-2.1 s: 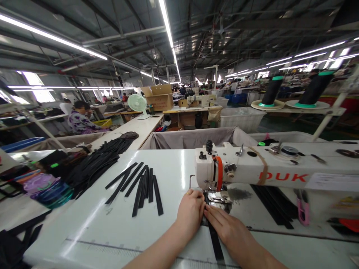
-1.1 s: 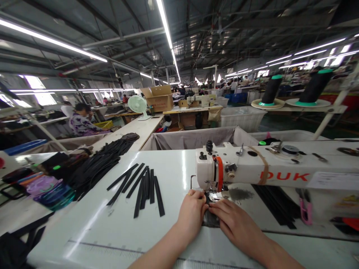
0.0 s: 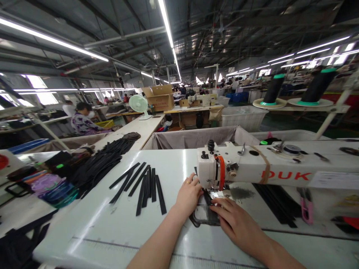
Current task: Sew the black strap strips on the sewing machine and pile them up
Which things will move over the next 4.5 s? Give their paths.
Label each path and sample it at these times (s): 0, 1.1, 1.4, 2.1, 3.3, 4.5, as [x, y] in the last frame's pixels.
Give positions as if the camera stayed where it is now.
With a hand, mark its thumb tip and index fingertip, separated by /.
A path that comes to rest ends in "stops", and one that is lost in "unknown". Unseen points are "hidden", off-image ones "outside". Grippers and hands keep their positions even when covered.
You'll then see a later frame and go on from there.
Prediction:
black strap strip: [203, 190] [213, 225] [212, 225] [213, 224] [213, 224] [213, 216]
left hand: [200, 190]/[204, 192] [207, 207]/[211, 212] [207, 207]/[210, 213] [207, 208]/[210, 209] [208, 207]/[211, 211] [207, 203]/[212, 206]

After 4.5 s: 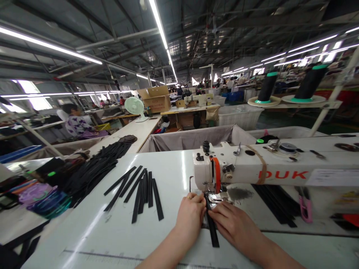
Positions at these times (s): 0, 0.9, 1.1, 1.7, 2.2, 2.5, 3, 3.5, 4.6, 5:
black strap strip: [211, 220] [205, 197] [206, 196] [205, 196] [205, 195] [196, 187] [158, 189] stops
black strap strip: hidden hidden hidden hidden hidden hidden [253, 233] [211, 229] [212, 229] [211, 223]
left hand: [205, 206]/[211, 209] [206, 206]/[211, 209] [206, 206]/[211, 207] [206, 203]/[209, 206] [202, 198]/[206, 202] [199, 192]/[201, 195] [224, 215]/[221, 222] [205, 200]/[202, 201] [205, 204]/[209, 210] [206, 205]/[209, 208]
right hand: [216, 220]/[209, 219] [215, 212]/[207, 206] [216, 212]/[207, 206] [216, 214]/[208, 207] [223, 207]/[220, 208] [259, 194]/[254, 193] [245, 232]/[246, 228] [222, 235]/[205, 230] [220, 225]/[205, 217] [221, 224]/[207, 222]

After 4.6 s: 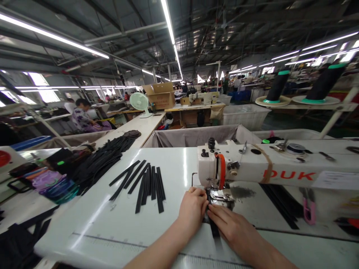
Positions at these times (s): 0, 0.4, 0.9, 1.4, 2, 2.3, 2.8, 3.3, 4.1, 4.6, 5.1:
black strap strip: [213, 224] [212, 218] [209, 198] [208, 194] [208, 194] [208, 193] [198, 182] [199, 211] [213, 223] [212, 228] [213, 230]
left hand: [207, 200]/[210, 206] [208, 200]/[211, 204] [209, 207]/[210, 209] [206, 202]/[211, 202] [206, 199]/[207, 203] [206, 199]/[207, 205] [201, 189]/[206, 193] [192, 180]/[188, 175] [203, 202]/[204, 204] [208, 205]/[210, 210] [213, 212]/[213, 203]
right hand: [221, 220]/[206, 212] [222, 220]/[208, 217] [221, 215]/[210, 212] [220, 211]/[209, 203] [220, 212]/[209, 205] [220, 212]/[209, 204] [221, 212]/[210, 205] [219, 216]/[212, 211] [220, 221]/[207, 215] [224, 224]/[208, 213] [224, 223]/[207, 213]

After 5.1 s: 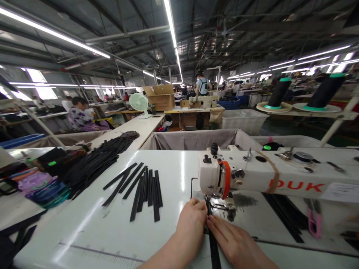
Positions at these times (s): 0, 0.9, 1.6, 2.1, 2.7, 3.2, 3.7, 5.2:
black strap strip: [213, 241] [214, 242] [213, 226] [210, 211] [207, 202] [208, 201] [202, 194] [162, 197]
left hand: [213, 221]/[213, 211] [213, 220]/[213, 210] [206, 211]/[211, 216] [207, 211]/[212, 216] [205, 212]/[208, 219] [205, 213]/[209, 218] [211, 210]/[203, 198] [204, 209]/[207, 210]
right hand: [226, 234]/[208, 223] [224, 231]/[207, 222] [225, 235]/[213, 234] [223, 229]/[210, 225] [223, 221]/[210, 213] [222, 222]/[209, 214] [262, 200]/[261, 198] [227, 234]/[208, 223]

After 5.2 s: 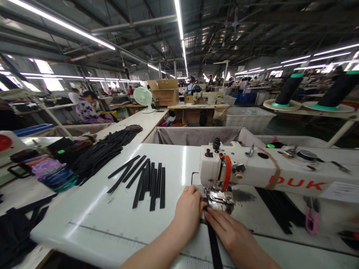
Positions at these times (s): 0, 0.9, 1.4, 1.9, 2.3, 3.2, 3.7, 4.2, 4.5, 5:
black strap strip: [213, 238] [212, 234] [211, 229] [209, 212] [208, 198] [207, 197] [207, 197] [202, 189] [194, 208] [206, 230]
left hand: [203, 202]/[206, 203] [207, 203]/[208, 205] [206, 199]/[210, 205] [206, 201]/[210, 205] [206, 201]/[210, 204] [208, 201]/[211, 207] [207, 201]/[209, 207] [203, 189]/[206, 193] [200, 209]/[201, 210] [202, 204]/[200, 193]
right hand: [224, 225]/[206, 214] [222, 220]/[206, 210] [222, 216]/[206, 206] [221, 225]/[211, 226] [221, 217]/[209, 212] [221, 217]/[209, 208] [220, 216]/[209, 207] [221, 216]/[209, 208] [222, 215]/[213, 217] [214, 228]/[202, 221]

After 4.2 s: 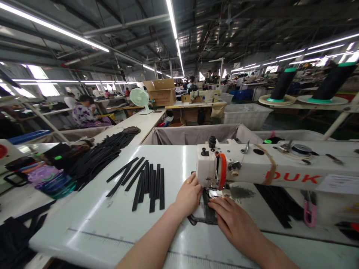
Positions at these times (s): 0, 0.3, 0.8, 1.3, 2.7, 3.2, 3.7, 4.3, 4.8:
black strap strip: [201, 188] [193, 208] [205, 229] [211, 223] [210, 218] [206, 199] [206, 194] stops
left hand: [202, 188]/[205, 192] [199, 208]/[200, 209] [201, 203]/[199, 193] [195, 197]/[199, 190] [203, 199]/[209, 202] [206, 207]/[206, 210] [205, 202]/[209, 201] [206, 199]/[208, 197] [205, 199]/[207, 200]
right hand: [220, 214]/[208, 207] [221, 213]/[212, 216] [214, 226]/[201, 220] [223, 226]/[204, 217] [219, 216]/[203, 206] [221, 220]/[210, 220] [219, 210]/[206, 200] [219, 211]/[207, 201] [220, 210]/[209, 203]

